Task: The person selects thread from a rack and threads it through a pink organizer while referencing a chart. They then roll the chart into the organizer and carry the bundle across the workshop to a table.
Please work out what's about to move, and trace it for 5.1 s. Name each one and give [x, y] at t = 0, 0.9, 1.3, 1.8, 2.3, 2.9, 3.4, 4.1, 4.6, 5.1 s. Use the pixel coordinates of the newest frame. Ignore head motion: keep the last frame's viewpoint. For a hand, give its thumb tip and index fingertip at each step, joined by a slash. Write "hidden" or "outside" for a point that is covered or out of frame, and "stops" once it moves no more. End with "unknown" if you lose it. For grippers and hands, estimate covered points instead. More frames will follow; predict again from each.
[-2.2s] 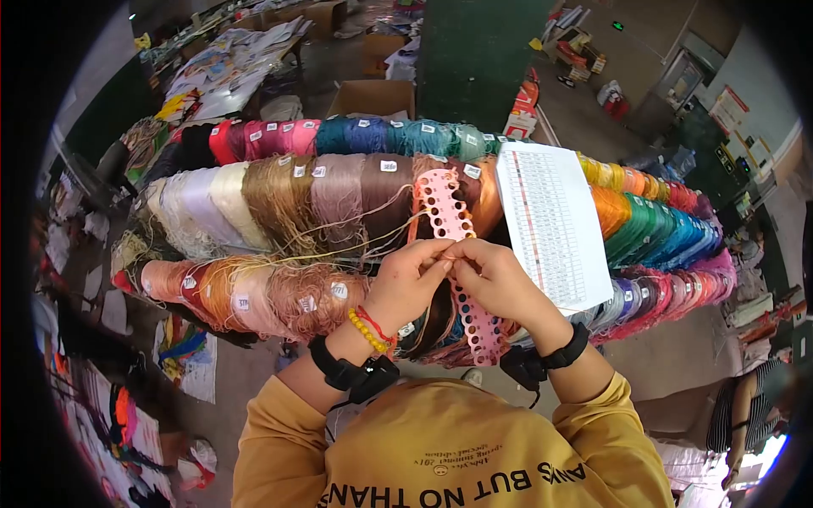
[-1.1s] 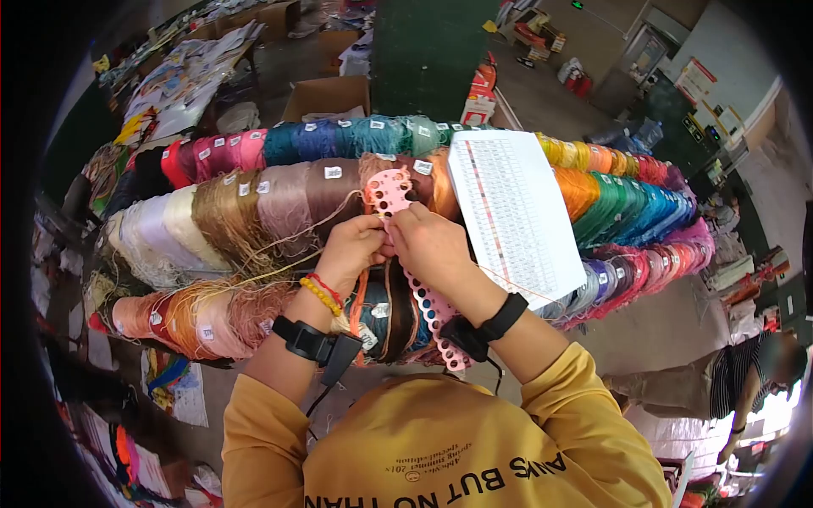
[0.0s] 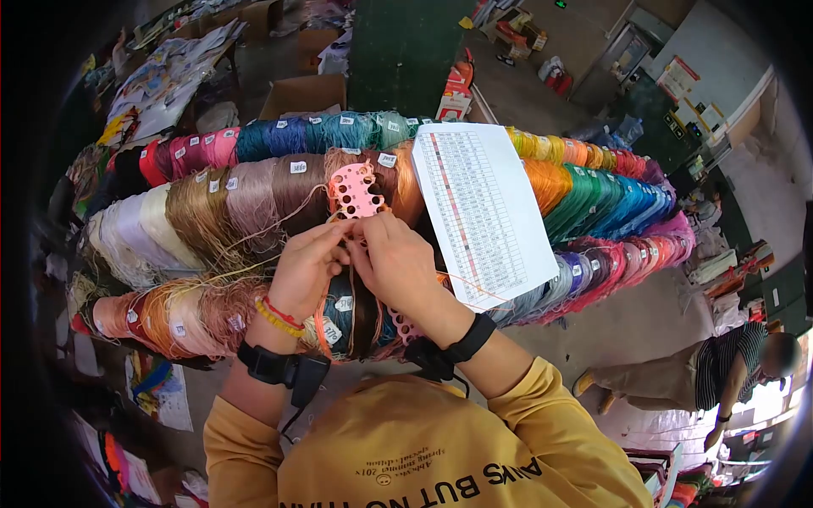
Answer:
pink perforated thread organizer: [361, 211] [362, 252] [360, 250] [357, 249] [316, 178] [385, 258] [386, 265] [379, 274] [380, 269] [369, 251]
pale peach thread strand: [351, 230] [246, 268] hidden hidden hidden hidden hidden hidden hidden hidden
white thread strand: hidden hidden hidden [152, 214] [235, 217] [414, 223] [359, 230] [428, 216] [429, 222] [315, 233]
left hand: [332, 227]/[353, 221] [157, 246]/[159, 241] [147, 217]/[146, 217] [150, 209]/[152, 215] [216, 226]/[208, 228] [343, 230]/[341, 235] [348, 230]/[352, 235] [354, 228]/[360, 229] [366, 237]/[377, 231] [251, 239]/[253, 249]
right hand: [357, 247]/[361, 228] [358, 260]/[361, 226] [364, 256]/[363, 229] [360, 255]/[358, 231] [281, 242]/[248, 176] [652, 150]/[656, 140] [369, 231]/[371, 226] [362, 229]/[367, 221] [371, 230]/[373, 225] [370, 243]/[372, 218]

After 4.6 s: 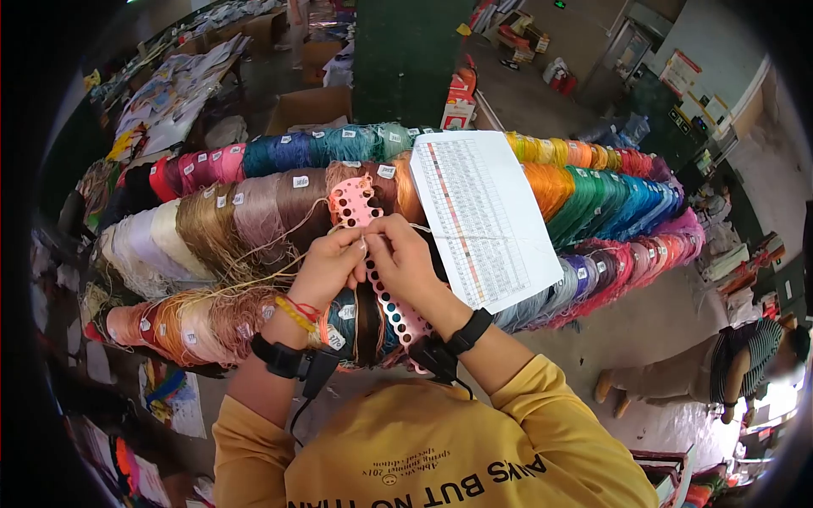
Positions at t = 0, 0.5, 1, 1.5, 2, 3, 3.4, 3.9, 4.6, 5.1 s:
pink perforated thread organizer: [379, 277] [368, 260] [381, 273] [390, 271] [398, 271] [393, 276] [390, 271] [355, 288] [375, 269] [377, 269]
white paper color chart: [485, 217] [485, 217] [485, 217] [485, 217] [485, 217] [482, 225] [475, 226] [534, 208] [579, 223] [579, 223]
white thread strand: [426, 230] [315, 244] [305, 257] hidden hidden hidden hidden hidden hidden hidden
left hand: [365, 246]/[375, 240] [254, 251]/[256, 261] [274, 267]/[272, 263] [356, 246]/[358, 255] [358, 243]/[359, 254] [355, 245]/[357, 257] [345, 241]/[350, 249] [310, 245]/[318, 248] [348, 227]/[354, 235] [355, 231]/[359, 242]
right hand: [369, 239]/[371, 234] [369, 252]/[369, 228] [431, 217]/[428, 201] [515, 316]/[503, 291] [504, 339]/[486, 303] [563, 253]/[567, 234] [545, 238]/[543, 233] [592, 241]/[589, 240] [536, 215]/[536, 213] [500, 197]/[502, 198]

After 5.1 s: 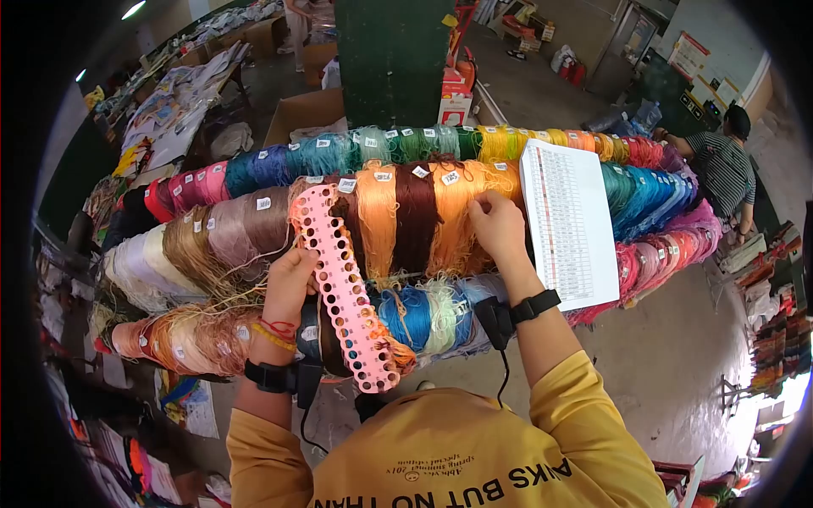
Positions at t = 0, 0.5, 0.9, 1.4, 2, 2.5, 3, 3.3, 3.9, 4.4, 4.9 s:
pink perforated thread organizer: [340, 288] [335, 264] [335, 264] [335, 264] [335, 264] [335, 264] [335, 264] [335, 264] [330, 290] [333, 293] [324, 290]
light orange thread strand: [478, 206] [480, 209] [487, 214] [671, 338] [493, 323] [521, 346] [582, 376] [443, 325] [325, 260] [308, 254] [288, 260]
left hand: [313, 251]/[319, 262] [338, 232]/[328, 190] [478, 198]/[470, 158] [475, 197]/[470, 158] [485, 325]/[511, 291] [522, 333]/[514, 339] [582, 370]/[567, 361] [430, 321]/[425, 314] [299, 268]/[307, 262] [313, 261]/[320, 259] [256, 268]/[266, 265]
right hand: [474, 203]/[478, 204] [480, 204]/[482, 206] [491, 222]/[492, 219] unknown

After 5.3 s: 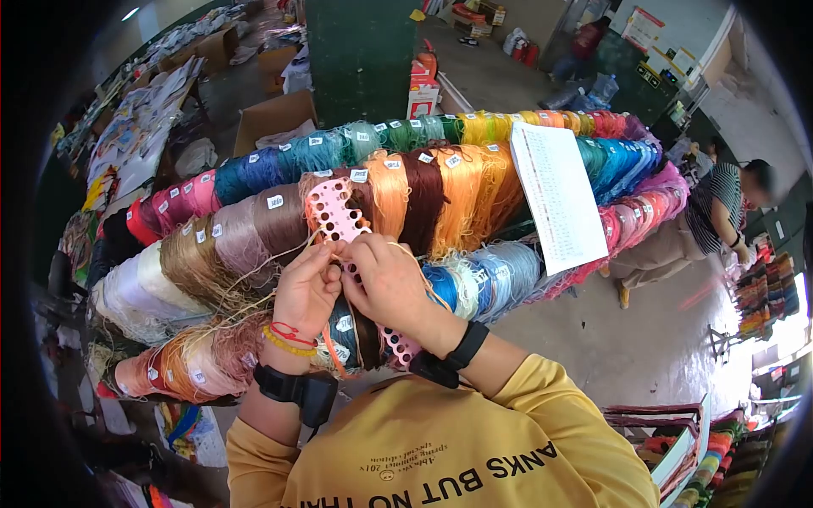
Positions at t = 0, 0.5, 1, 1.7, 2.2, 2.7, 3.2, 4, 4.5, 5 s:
pink perforated thread organizer: [349, 248] [357, 264] [373, 277] stops
light orange thread strand: [343, 258] [246, 279] hidden hidden hidden hidden hidden hidden hidden hidden
golden orange thread strand: hidden hidden hidden hidden hidden hidden hidden [497, 187] [491, 191] [528, 184]
left hand: [326, 246]/[337, 242] [133, 309]/[137, 312] [345, 257]/[346, 260] [331, 249]/[337, 257] [336, 256]/[340, 262] [341, 257]/[345, 267] [343, 259]/[346, 269] stops
right hand: [353, 276]/[351, 249] [358, 278]/[361, 230] [435, 293]/[436, 268] [574, 289]/[579, 262] [567, 278]/[570, 257] [511, 214]/[514, 213] [495, 185]/[502, 187] [498, 188]/[498, 189] [491, 191]/[493, 194] [541, 200]/[542, 205]

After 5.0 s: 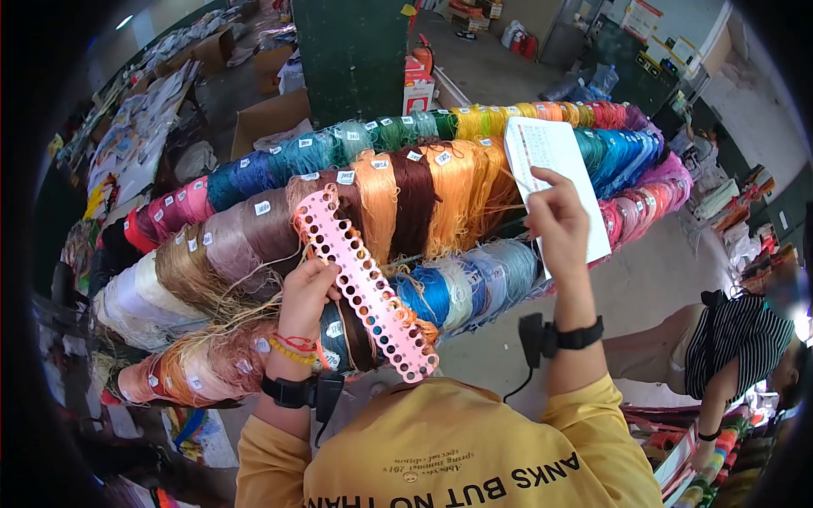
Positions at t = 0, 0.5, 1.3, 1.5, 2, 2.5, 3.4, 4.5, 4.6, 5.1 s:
golden orange thread strand: [518, 182] [661, 285] [457, 343] [459, 344] [486, 370] [572, 314] [359, 310] [323, 262] [317, 269] [329, 282]
left hand: [334, 266]/[338, 274] [337, 268]/[340, 274] [456, 357]/[480, 321] [451, 358]/[461, 345] [456, 426]/[447, 412] [394, 190]/[408, 187] [354, 314]/[358, 321] [325, 268]/[332, 269] [310, 271]/[315, 272] [310, 273]/[318, 268]

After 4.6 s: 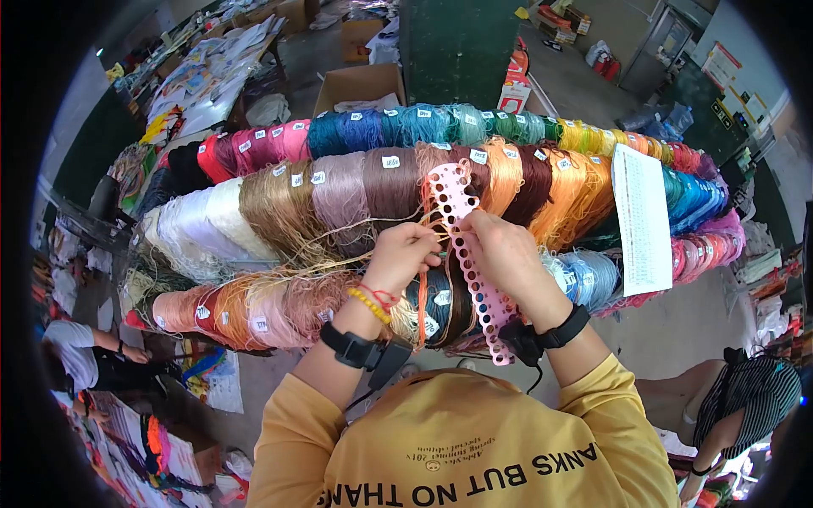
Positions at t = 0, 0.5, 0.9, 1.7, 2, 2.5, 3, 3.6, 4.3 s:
golden orange thread strand: [442, 236] [459, 251] [408, 234] hidden hidden hidden hidden hidden hidden
left hand: [433, 237]/[438, 239] [442, 238]/[452, 235] [343, 219]/[348, 241] [465, 237]/[465, 238] [451, 234]/[452, 244] [450, 231]/[451, 243] [450, 231]/[452, 240] stops
right hand: [472, 236]/[474, 229] [484, 236]/[491, 228] [485, 222]/[491, 237] [507, 230]/[505, 225] [605, 308]/[602, 293] [645, 316]/[651, 289] [647, 316]/[653, 290] [647, 314]/[653, 290] [618, 207]/[617, 208]

